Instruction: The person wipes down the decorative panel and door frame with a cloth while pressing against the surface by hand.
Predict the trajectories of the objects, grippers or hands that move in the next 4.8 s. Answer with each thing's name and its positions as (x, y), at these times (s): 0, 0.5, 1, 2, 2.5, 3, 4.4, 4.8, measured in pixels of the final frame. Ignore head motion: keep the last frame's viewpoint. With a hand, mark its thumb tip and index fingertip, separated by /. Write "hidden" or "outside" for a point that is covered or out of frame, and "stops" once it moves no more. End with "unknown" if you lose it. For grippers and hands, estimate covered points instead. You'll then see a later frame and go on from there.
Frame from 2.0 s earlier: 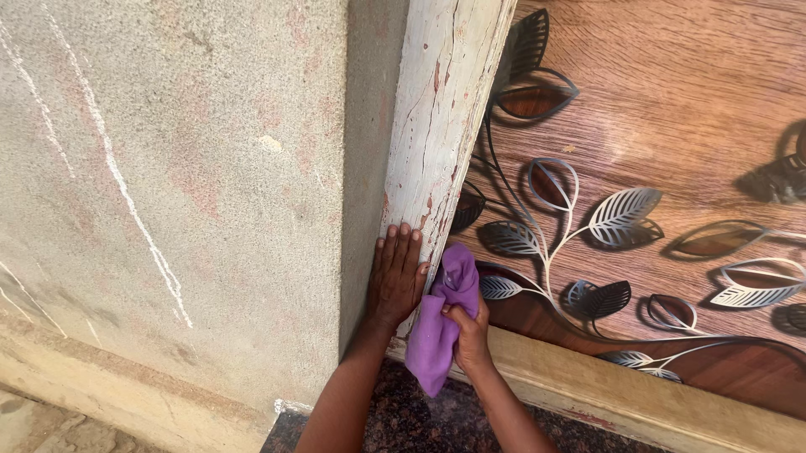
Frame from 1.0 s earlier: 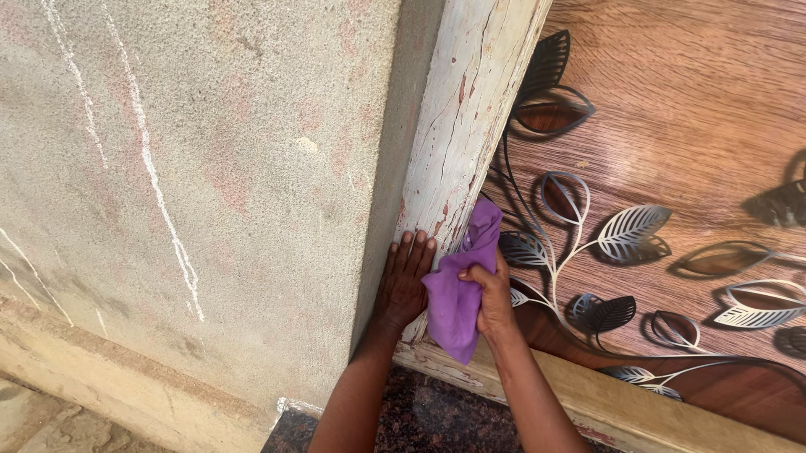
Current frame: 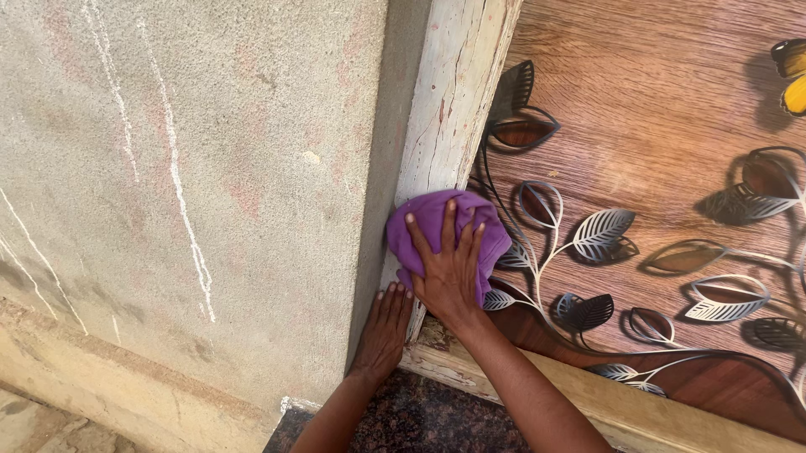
purple cloth: (447, 243) (454, 234) (487, 152) (455, 256) (463, 233) (452, 210) (453, 220) (480, 142)
left hand: (397, 326)/(405, 292) (407, 325)/(406, 290) (440, 257)/(415, 223) (429, 267)/(426, 238) (431, 272)/(430, 243) (432, 274)/(421, 243) stops
right hand: (409, 265)/(414, 215) (407, 270)/(403, 222) (428, 180)/(435, 132) (451, 245)/(460, 226) (472, 207)/(474, 195) (423, 218)/(458, 167) (418, 242)/(407, 209) (430, 162)/(435, 112)

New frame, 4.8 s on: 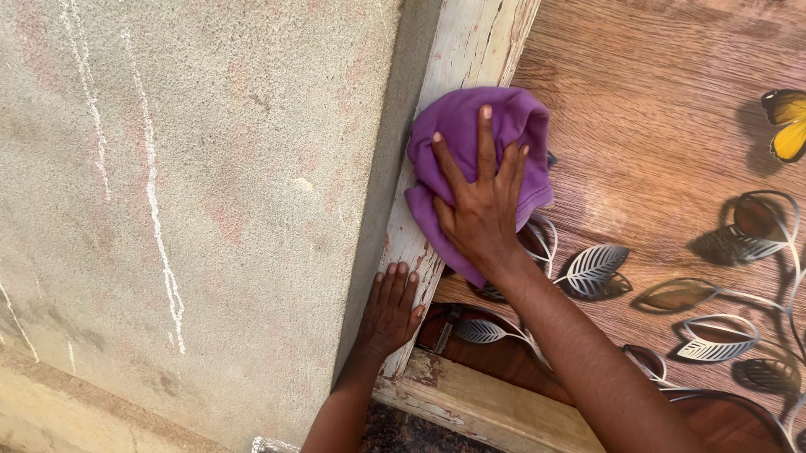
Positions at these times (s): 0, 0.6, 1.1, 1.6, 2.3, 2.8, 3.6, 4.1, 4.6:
purple cloth: (480, 171) (463, 219) (471, 185) (461, 220) (437, 304) (463, 226) (462, 213) (438, 262) (516, 191)
right hand: (427, 189)/(435, 138) (417, 246)/(412, 213) (420, 215)/(419, 175) (428, 244)/(427, 203) (436, 278)/(465, 247) (482, 191)/(478, 172) (438, 206)/(462, 158) (405, 290)/(397, 247) (465, 223)/(465, 186)

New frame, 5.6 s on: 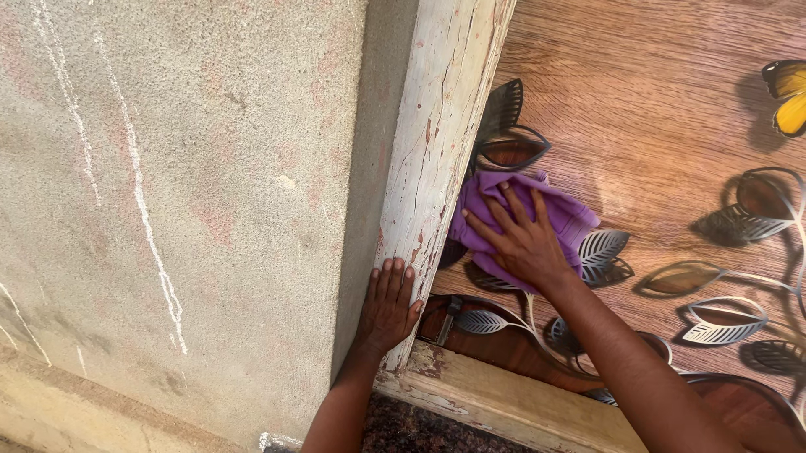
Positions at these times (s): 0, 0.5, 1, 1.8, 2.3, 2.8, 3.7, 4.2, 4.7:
purple cloth: (521, 226) (515, 241) (519, 229) (502, 264) (516, 231) (550, 175) (469, 243) (482, 193) (454, 231)
left hand: (419, 301)/(409, 270) (418, 303)/(409, 272) (418, 303)/(409, 272) (419, 300)/(409, 269) (416, 301)/(406, 269) (470, 170)/(451, 116) (443, 193)/(432, 149) (438, 198)/(433, 155) (434, 226)/(422, 186)
right hand: (475, 254)/(467, 211) (471, 267)/(462, 230) (482, 262)/(464, 221) (473, 289)/(449, 260) (473, 255)/(471, 217) (516, 197)/(485, 168) (469, 220)/(491, 179) (501, 142)/(516, 104) (466, 186)/(475, 161)

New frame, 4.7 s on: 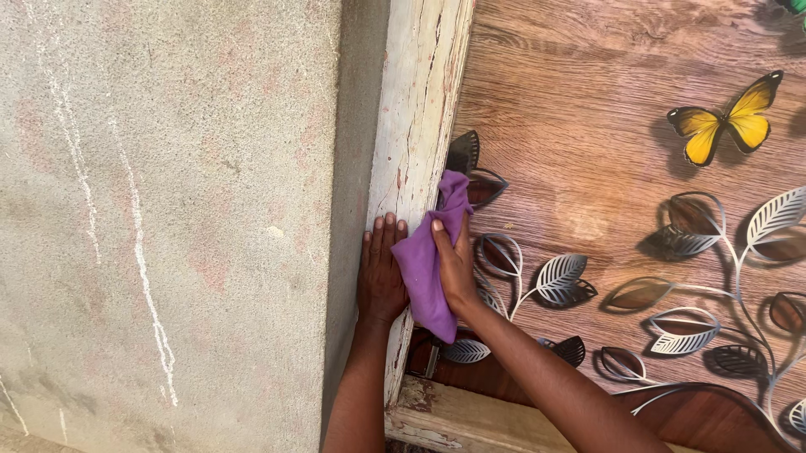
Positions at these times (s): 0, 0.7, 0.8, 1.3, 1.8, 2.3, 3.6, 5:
purple cloth: (431, 260) (436, 175) (433, 186) (431, 213) (433, 195) (420, 246) (437, 187) (434, 274)
left hand: (413, 257)/(400, 222) (414, 268)/(401, 237) (413, 269)/(402, 241) (411, 278)/(402, 249) (410, 277)/(398, 248) (416, 289)/(400, 255) (420, 299)/(398, 259) (420, 303)/(398, 259)
right hand: (438, 219)/(445, 197) (411, 191)/(386, 153) (391, 216)/(385, 169) (399, 237)/(379, 198) (402, 205)/(399, 153) (391, 280)/(376, 229) (413, 195)/(413, 138) (437, 240)/(448, 211)

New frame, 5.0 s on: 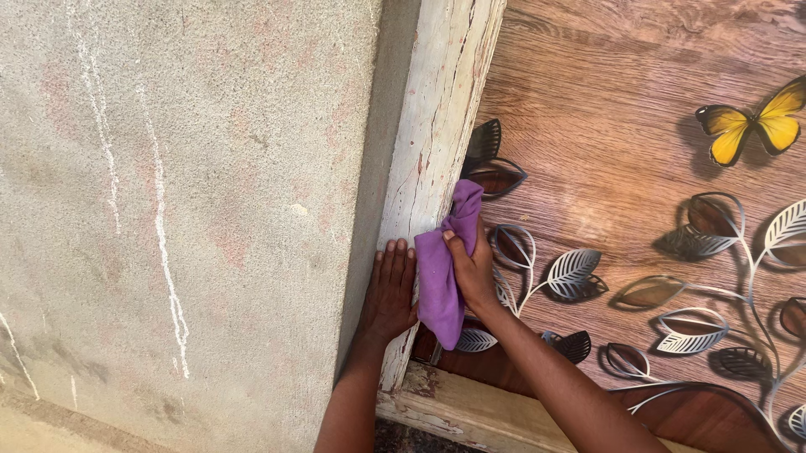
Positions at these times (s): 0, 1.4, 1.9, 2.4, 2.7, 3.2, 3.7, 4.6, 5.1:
purple cloth: (445, 266) (457, 180) (451, 269) (523, 196) (511, 232) (538, 159) (519, 227) (528, 247) (487, 153)
left hand: (428, 294)/(408, 250) (427, 294)/(408, 256) (427, 294)/(408, 255) (425, 293)/(406, 257) (424, 294)/(406, 258) (423, 295)/(406, 259) (424, 295)/(406, 259) (419, 303)/(402, 271) (417, 310)/(399, 277)
right hand: (449, 232)/(461, 203) (456, 169)/(481, 112) (449, 255)/(465, 205) (472, 207)/(482, 154) (468, 258)/(460, 207) (484, 181)/(482, 127) (479, 263)/(459, 219) (486, 279)/(468, 240) (478, 142)/(499, 83)

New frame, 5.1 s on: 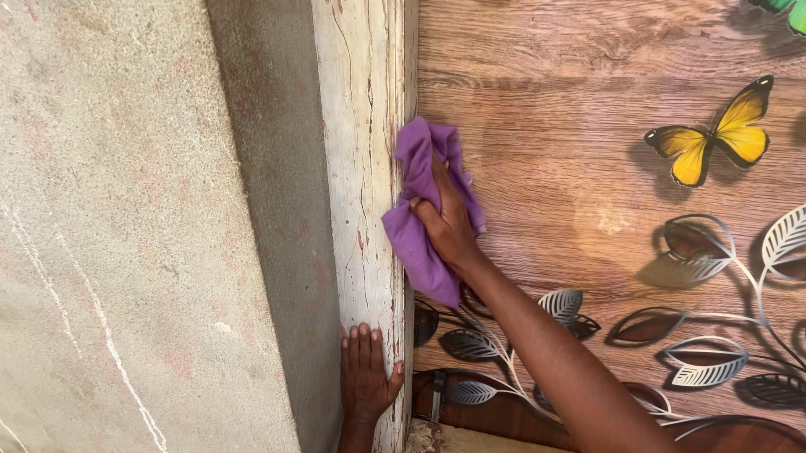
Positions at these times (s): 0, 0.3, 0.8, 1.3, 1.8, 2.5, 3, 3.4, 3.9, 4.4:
purple cloth: (427, 211) (418, 269) (415, 166) (407, 200) outside (408, 207) (411, 259) (419, 214) (420, 150) (420, 144)
left hand: (397, 361)/(373, 332) (397, 362)/(373, 333) (397, 355)/(375, 325) (357, 207)/(345, 151) (326, 111)/(315, 4) (389, 73)/outside (387, 59)/outside (388, 59)/outside (385, 70)/(366, 6) (377, 76)/(364, 10)
right hand: (416, 202)/(427, 143) (410, 262)/(421, 208) (411, 135)/(434, 89) (368, 208)/(391, 149) (349, 22)/outside (349, 212)/(342, 174) (366, 279)/(353, 244) (416, 185)/(425, 147) (416, 121)/(432, 78) (416, 113)/(428, 73)

